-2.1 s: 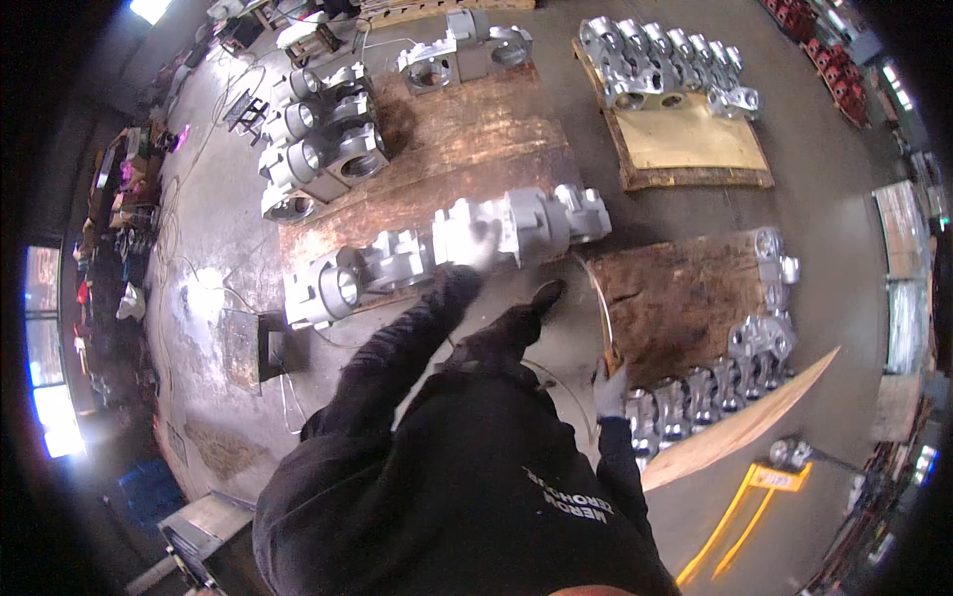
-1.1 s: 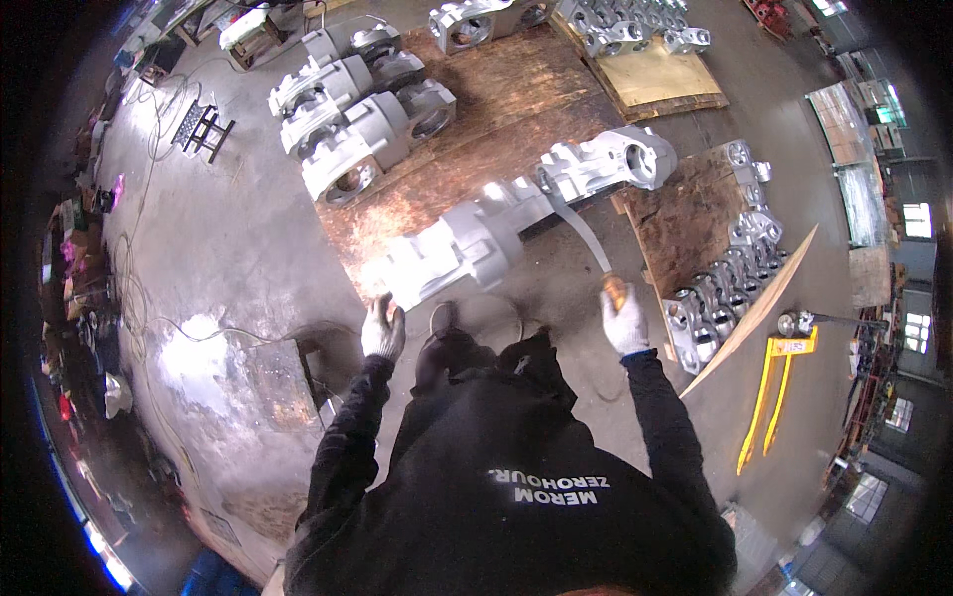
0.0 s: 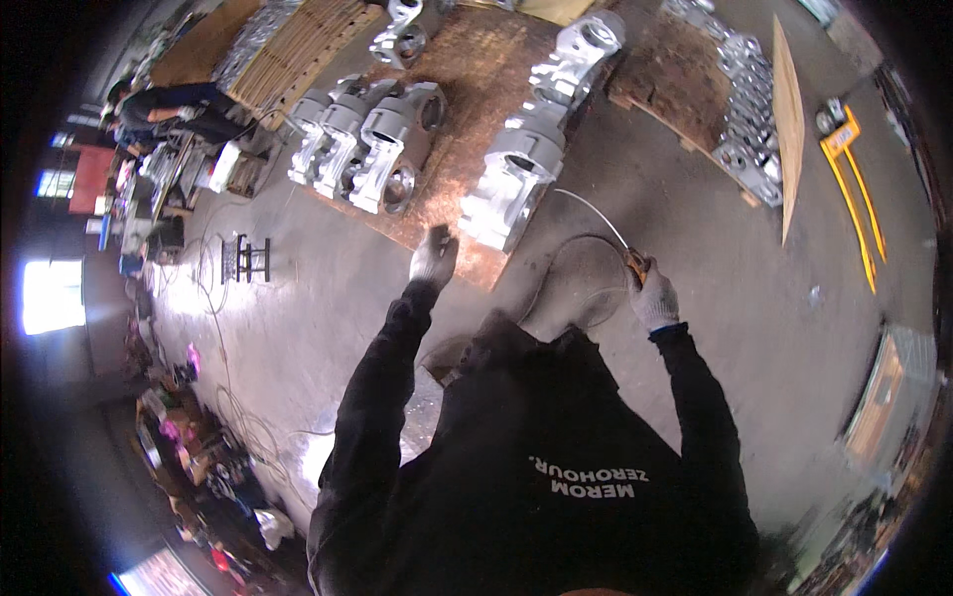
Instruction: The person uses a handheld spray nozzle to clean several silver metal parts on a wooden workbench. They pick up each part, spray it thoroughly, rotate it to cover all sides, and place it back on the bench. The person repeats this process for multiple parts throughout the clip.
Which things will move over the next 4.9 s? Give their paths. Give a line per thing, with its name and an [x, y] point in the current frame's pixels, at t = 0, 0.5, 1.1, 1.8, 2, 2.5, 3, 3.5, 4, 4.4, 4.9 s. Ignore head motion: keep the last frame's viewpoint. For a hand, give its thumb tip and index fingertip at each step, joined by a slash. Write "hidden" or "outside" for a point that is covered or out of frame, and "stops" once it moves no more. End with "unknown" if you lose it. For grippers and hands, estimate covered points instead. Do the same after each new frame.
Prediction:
orange-handled spray gun with long nozzle: [634, 262] [605, 317] [560, 337] [555, 323] [573, 338] [546, 316] [582, 322] [588, 284] [589, 266] [580, 277] [579, 268]
left hand: [454, 239]/[444, 228] [542, 157]/[525, 118] [535, 165]/[529, 144] [535, 167]/[517, 132] [536, 157]/[513, 122] [524, 160]/[499, 130] [519, 165]/[506, 119] [522, 171]/[510, 122] [526, 170]/[509, 122] [520, 170]/[507, 124] [515, 172]/[504, 125]
right hand: [614, 285]/[626, 272] [588, 318]/[596, 309] [559, 336]/[547, 346] [550, 320]/[541, 332] [565, 330]/[556, 337] [545, 313]/[537, 328] [579, 318]/[573, 320] [585, 279]/[576, 295] [583, 264]/[581, 280] [578, 274]/[571, 284] [577, 263]/[572, 282]

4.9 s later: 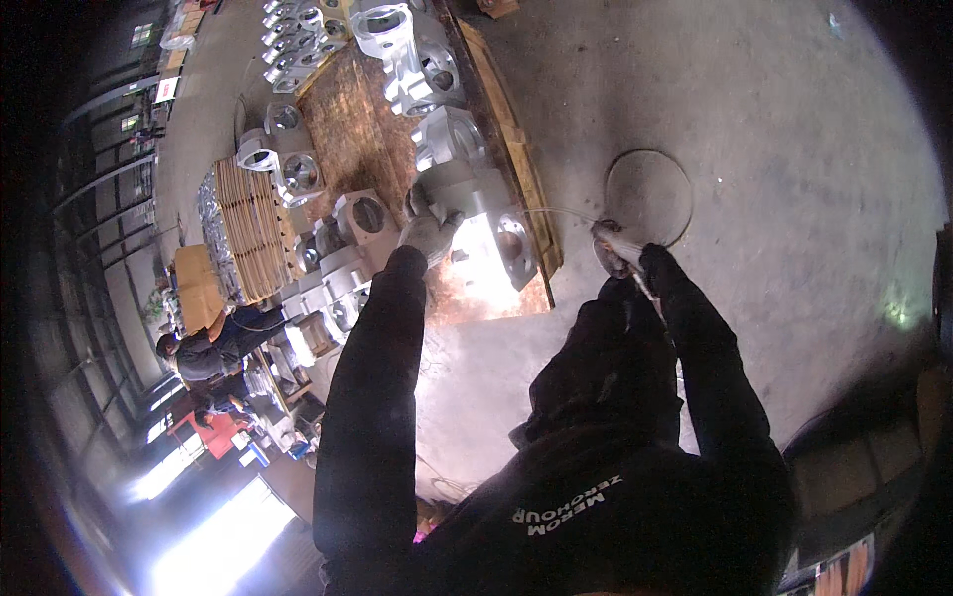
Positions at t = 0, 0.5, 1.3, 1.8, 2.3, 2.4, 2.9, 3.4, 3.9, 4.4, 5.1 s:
orange-handled spray gun with long nozzle: [605, 231] [636, 242] [611, 207] [574, 186] [571, 183] [569, 182] [580, 185] [592, 171] [561, 149] [564, 123] [571, 138]
left hand: [459, 218]/[409, 188] [464, 215]/[411, 190] [445, 171]/[404, 181] [432, 176]/[412, 178] [434, 175]/[415, 179] [434, 177]/[416, 179] [435, 181]/[415, 180] [445, 181]/[420, 181] [448, 174]/[424, 179] [440, 178]/[421, 181] [442, 194]/[420, 193]
right hand: [599, 229]/[609, 249] [628, 255]/[628, 271] [603, 208]/[605, 220] [561, 183]/[572, 206] [559, 183]/[571, 210] [560, 181]/[571, 210] [569, 180]/[580, 203] [575, 172]/[581, 181] [545, 155]/[545, 146] [550, 136]/[550, 132] [560, 137]/[567, 154]

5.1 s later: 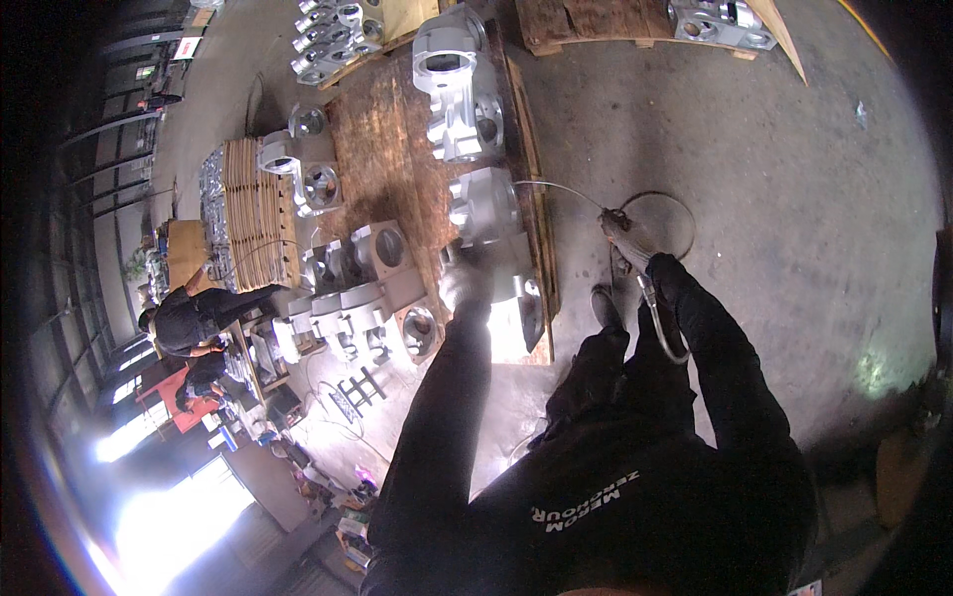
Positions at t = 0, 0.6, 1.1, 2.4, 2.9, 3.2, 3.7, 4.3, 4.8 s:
orange-handled spray gun with long nozzle: [614, 221] [610, 221] [597, 211] [631, 228] [627, 208] [596, 203] [594, 211] [630, 187] [654, 209]
left hand: [485, 246]/[462, 238] [494, 243]/[468, 233] [492, 244]/[470, 236] [487, 247]/[464, 238] [483, 239]/[467, 234] [487, 239]/[465, 233] [490, 240]/[465, 228] [466, 264]/[450, 267] [497, 266]/[506, 260]
right hand: [605, 219]/[605, 232] [602, 218]/[603, 239] [591, 206]/[597, 229] [622, 224]/[623, 229] [619, 219]/[621, 212] [583, 215]/[587, 207] [588, 218]/[589, 223] [631, 191]/[631, 184] [651, 206]/[657, 201]

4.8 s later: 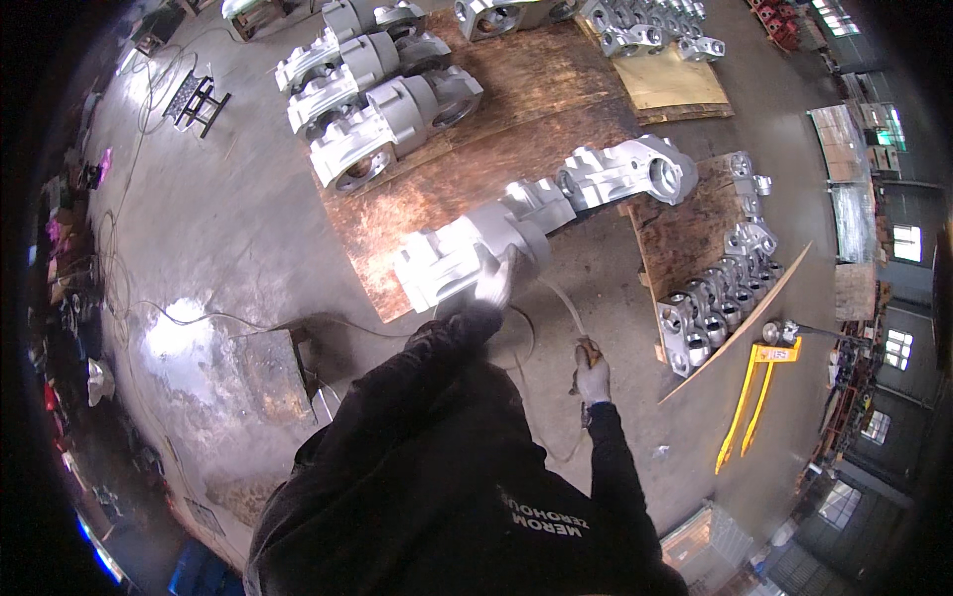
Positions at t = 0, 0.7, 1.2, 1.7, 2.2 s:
orange-handled spray gun with long nozzle: [587, 349] [559, 429] [528, 393] [487, 368] [488, 375]
large silver metal casting: [487, 243] [480, 261] stops
left hand: [511, 253]/[502, 250] [460, 255]/[452, 250] [426, 281]/[466, 223] [415, 277]/[463, 223] [420, 276]/[470, 221]
right hand: [591, 348]/[590, 348] [561, 424]/[552, 423] [527, 394]/[513, 393] [487, 365]/[475, 361] [487, 371]/[473, 372]

